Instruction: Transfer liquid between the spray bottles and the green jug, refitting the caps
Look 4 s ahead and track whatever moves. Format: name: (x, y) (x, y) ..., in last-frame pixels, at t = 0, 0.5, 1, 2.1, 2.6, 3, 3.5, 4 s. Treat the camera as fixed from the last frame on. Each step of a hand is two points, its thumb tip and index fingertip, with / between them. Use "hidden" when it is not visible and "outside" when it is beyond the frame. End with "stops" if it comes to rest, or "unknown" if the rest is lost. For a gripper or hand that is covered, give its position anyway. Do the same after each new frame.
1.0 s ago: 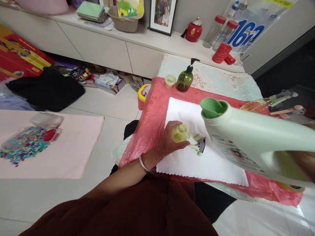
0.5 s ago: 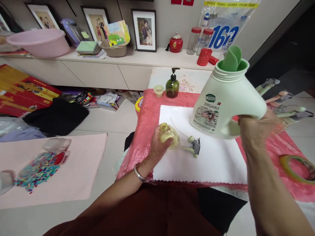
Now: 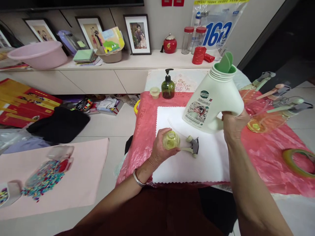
clear yellow spray bottle: (171, 140) (166, 137) (166, 135) (169, 140) (172, 141) (175, 143) (174, 142) (173, 141)
grey and green spray head: (193, 146) (193, 146) (193, 145) (199, 141) (194, 138) (190, 136) (183, 131) (179, 128)
left hand: (181, 150)/(169, 130) (169, 140)/(163, 128) (172, 139)/(163, 126) (178, 147)/(167, 129) (182, 151)/(171, 131) (184, 154)/(175, 132) (184, 152)/(174, 131) (183, 150)/(173, 130)

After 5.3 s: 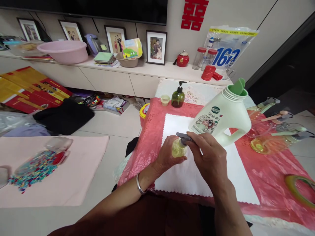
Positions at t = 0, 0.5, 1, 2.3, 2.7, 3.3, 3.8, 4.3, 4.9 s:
grey and green spray head: (185, 138) (182, 139) (180, 138) (182, 143) (181, 144) (178, 143) (178, 140) stops
left hand: (188, 159)/(180, 140) (185, 155)/(178, 137) (183, 146)/(178, 138) (177, 144)/(183, 139) (176, 148)/(179, 140) (175, 146)/(181, 140) (183, 148)/(177, 137) (180, 145)/(177, 139) (176, 143)/(177, 139)
right hand: (190, 139)/(187, 133) (189, 140)/(186, 134) (187, 141)/(183, 136) (184, 145)/(180, 139) (182, 145)/(180, 138) (178, 146)/(181, 143) (179, 147)/(183, 146) (181, 148)/(183, 153) (179, 147)/(180, 141)

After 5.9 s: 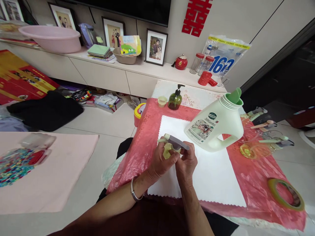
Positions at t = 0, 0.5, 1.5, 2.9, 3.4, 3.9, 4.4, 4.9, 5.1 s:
clear yellow spray bottle: (169, 152) (170, 152) (170, 153) (169, 154) (175, 153) (182, 160) (187, 160) (272, 173) (272, 170)
grey and green spray head: (175, 143) (177, 143) (178, 143) (174, 143) (190, 142) (207, 148) (200, 152) (312, 178) (304, 170)
left hand: (179, 152)/(174, 143) (177, 149)/(175, 143) (174, 147)/(174, 144) (168, 143)/(173, 146) (172, 152)/(175, 143) (184, 167)/(180, 146) (183, 167)/(179, 147) (180, 162)/(183, 151) (180, 161)/(183, 152)
right hand: (174, 150)/(179, 147) (180, 151)/(175, 144) (176, 150)/(173, 142) (172, 149)/(175, 143) (180, 149)/(182, 145) (191, 153)/(189, 148) (174, 160)/(191, 144) (257, 171)/(279, 166) (260, 168)/(275, 168)

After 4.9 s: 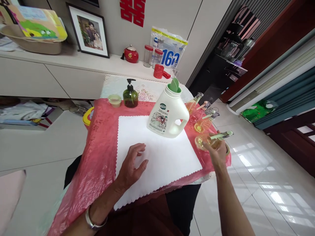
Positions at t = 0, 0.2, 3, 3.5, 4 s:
dark green pump bottle: (130, 97) (130, 97) hidden (139, 145) (139, 145)

